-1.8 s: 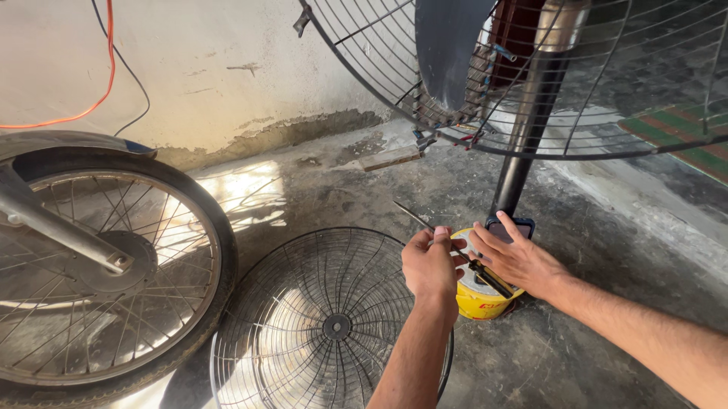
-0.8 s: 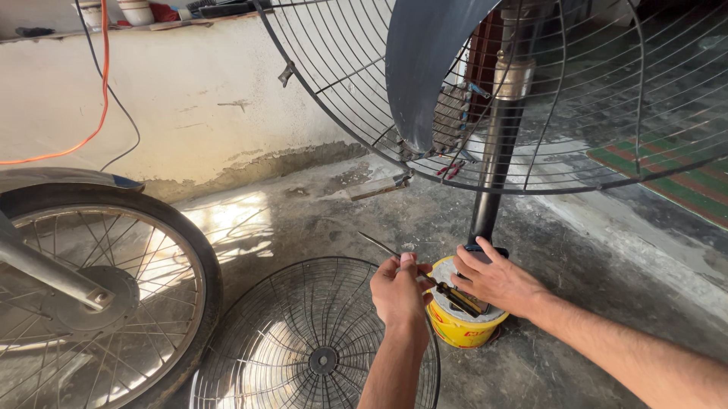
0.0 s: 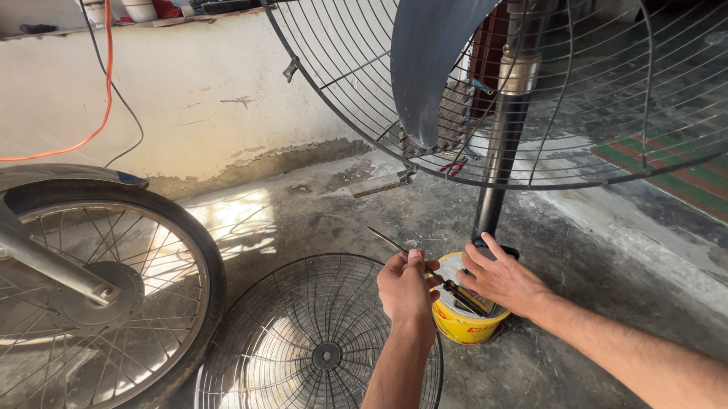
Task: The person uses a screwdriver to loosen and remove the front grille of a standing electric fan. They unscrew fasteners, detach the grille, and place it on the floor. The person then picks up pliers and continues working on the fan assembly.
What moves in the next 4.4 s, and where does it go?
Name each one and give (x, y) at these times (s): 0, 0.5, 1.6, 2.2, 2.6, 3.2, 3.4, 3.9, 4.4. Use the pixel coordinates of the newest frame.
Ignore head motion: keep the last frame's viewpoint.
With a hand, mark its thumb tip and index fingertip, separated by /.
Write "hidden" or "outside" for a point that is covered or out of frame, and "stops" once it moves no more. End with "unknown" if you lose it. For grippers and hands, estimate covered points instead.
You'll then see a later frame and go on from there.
yellow and black screwdriver: (437, 277) (437, 275) (436, 275) (435, 273) (437, 264) (529, 231) (619, 183) outside hidden
left hand: (415, 251)/(427, 258) (416, 252)/(426, 257) (416, 249)/(427, 256) (416, 249)/(427, 255) (414, 243)/(426, 246) (515, 171)/(526, 173) (584, 59)/(587, 77) unknown
right hand: (488, 280)/(464, 266) (486, 283)/(456, 263) (482, 279)/(463, 259) (490, 288)/(454, 267) (481, 305)/(450, 262) (548, 268)/(522, 264) (630, 234)/(607, 225) outside unknown

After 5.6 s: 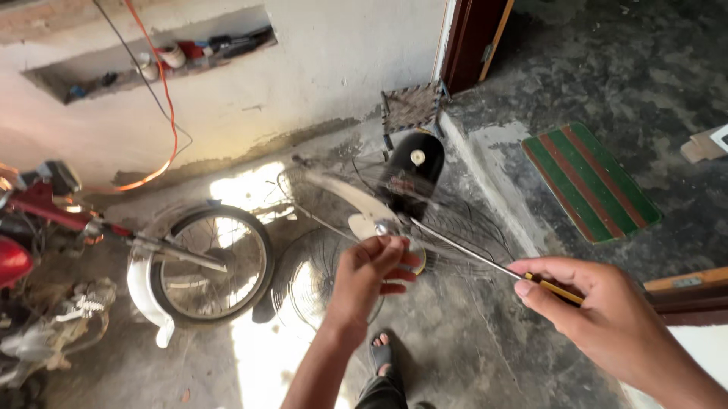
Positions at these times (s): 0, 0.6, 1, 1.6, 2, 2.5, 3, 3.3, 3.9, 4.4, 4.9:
yellow and black screwdriver: (500, 268) (473, 214) (477, 214) (477, 234) (478, 227) (430, 222) (440, 222) (441, 217) (420, 224) (443, 218) (441, 202)
black three-blade fan propeller: (384, 225) (384, 225) (384, 225) (384, 225) (384, 225) (384, 225) (384, 225) (384, 225) (380, 204) (386, 211) (381, 206)
left hand: (397, 235)/(410, 244) (433, 186)/(445, 192) (432, 180)/(436, 181) (430, 202)/(435, 203) (432, 199)/(437, 199) (391, 190)/(396, 200) (388, 202)/(403, 216) (377, 184)/(349, 191) (384, 213)/(384, 200) (412, 217)/(385, 199) (361, 195)/(358, 204)
right hand: (517, 288)/(520, 277) (478, 217)/(476, 213) (572, 128)/(546, 69) (583, 89)/(552, 41) (544, 118)/(514, 75) (465, 233)/(459, 206) (471, 231)/(476, 228) (462, 228)/(469, 224) (441, 235)/(446, 231) (463, 230)/(474, 223) (455, 210)/(464, 202)

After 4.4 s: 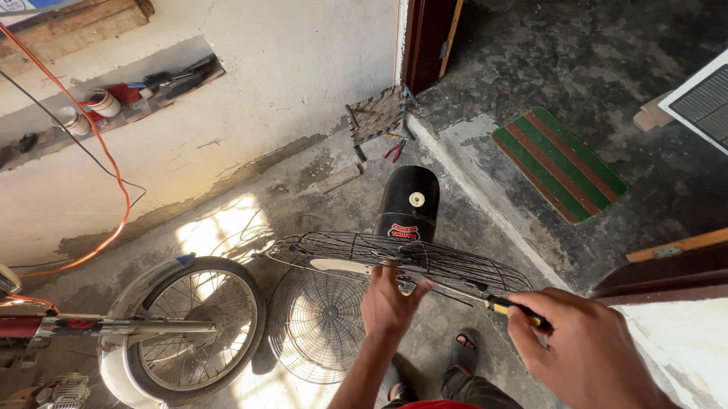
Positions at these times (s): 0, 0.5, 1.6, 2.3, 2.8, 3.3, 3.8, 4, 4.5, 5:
yellow and black screwdriver: (482, 302) (487, 299) (478, 310) (469, 288) (456, 293) (441, 285) (434, 286) (434, 286) (457, 279) (463, 281)
black three-blade fan propeller: (398, 276) (388, 266) (383, 275) (384, 266) (377, 262) (381, 265) stops
left hand: (433, 285)/(394, 263) (368, 264)/(361, 266) (403, 297)/(370, 268) (373, 267)/(365, 267) (391, 260)/(357, 261) (383, 266)/(360, 264) (395, 279)/(363, 267) (395, 276)/(377, 270) (393, 275)/(381, 277) (399, 274)/(402, 266)
right hand: (514, 322)/(518, 304) (509, 312)/(513, 294) (498, 310)/(504, 294) (484, 300)/(490, 277) (479, 309)/(482, 288) (452, 300)/(452, 279) (442, 295)/(444, 278) (437, 291)/(441, 281) (417, 278)/(424, 255) (407, 272)/(411, 261)

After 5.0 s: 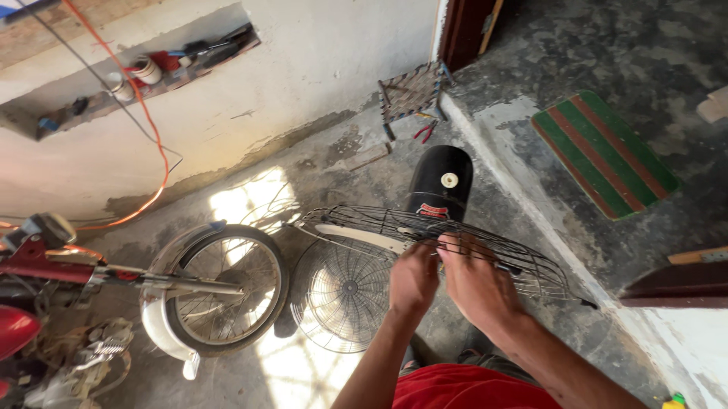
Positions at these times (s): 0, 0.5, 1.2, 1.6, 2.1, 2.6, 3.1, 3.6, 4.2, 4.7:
yellow and black screwdriver: (500, 266) (495, 265) (496, 263) (499, 265) (499, 261) (502, 263) (501, 263) (449, 251) stops
left hand: (431, 255)/(436, 247) (442, 257)/(441, 253) (444, 254)/(443, 250) (441, 255)/(441, 248) (446, 254)/(441, 248) (408, 248)/(413, 248) (403, 243)/(409, 241) (437, 254)/(440, 254) (439, 254)/(441, 244) (431, 251)/(431, 246)
right hand: (442, 252)/(447, 242) (448, 261)/(446, 247) (448, 254)/(450, 236) (444, 253)/(455, 231) (450, 253)/(452, 245) (451, 255)/(459, 247) (448, 260)/(452, 251) (442, 259)/(451, 224) (445, 258)/(448, 224) (436, 259)/(460, 233)

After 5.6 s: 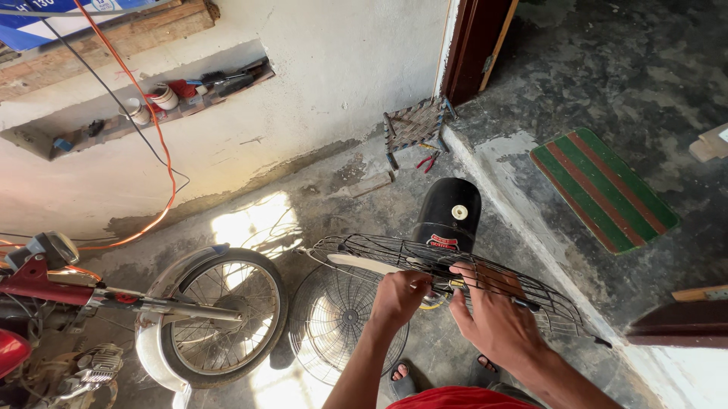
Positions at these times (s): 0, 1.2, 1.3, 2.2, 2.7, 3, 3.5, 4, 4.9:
yellow and black screwdriver: (460, 284) (460, 292) (457, 288) (454, 290) (462, 304) (460, 306) (459, 307) (461, 308) (482, 314)
left hand: (424, 285)/(430, 279) (439, 289)/(445, 285) (441, 289)/(445, 285) (431, 284)/(429, 278) (440, 275)/(428, 276) (431, 276)/(429, 277) (434, 277)/(426, 278) (444, 276)/(431, 280) (415, 282)/(418, 278)
right hand: (455, 296)/(461, 264) (455, 295)/(461, 265) (449, 298)/(459, 265) (457, 301)/(455, 274) (476, 334)/(474, 313) (479, 332)/(474, 310) (476, 324)/(472, 305) (476, 323)/(472, 304) (502, 330)/(510, 309)

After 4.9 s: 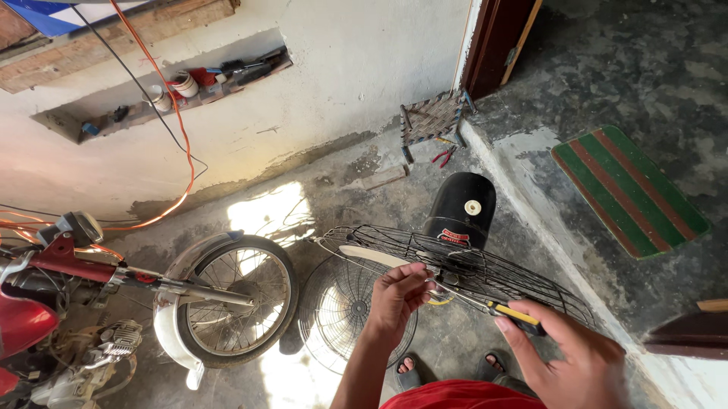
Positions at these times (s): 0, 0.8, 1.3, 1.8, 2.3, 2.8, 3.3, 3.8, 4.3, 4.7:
yellow and black screwdriver: (486, 306) (539, 290) (580, 296) outside outside outside outside (707, 157) (622, 173) (564, 203)
small metal screw: (431, 278) (425, 278) (440, 300) (586, 330) outside outside outside (656, 168) (593, 190) (544, 218)
left hand: (420, 273)/(424, 269) (417, 273)/(423, 271) (429, 294)/(434, 286) (575, 325)/(568, 305) outside/(727, 248) outside (719, 179)/(696, 172) (658, 186)/(640, 181) (592, 209)/(580, 206) (541, 231)/(534, 228)
right hand: (505, 323)/(515, 302) (599, 292)/(605, 284) (667, 285)/(647, 269) outside outside outside outside/(723, 164) (670, 161)/(651, 163) (597, 182)/(587, 186) (547, 213)/(540, 215)

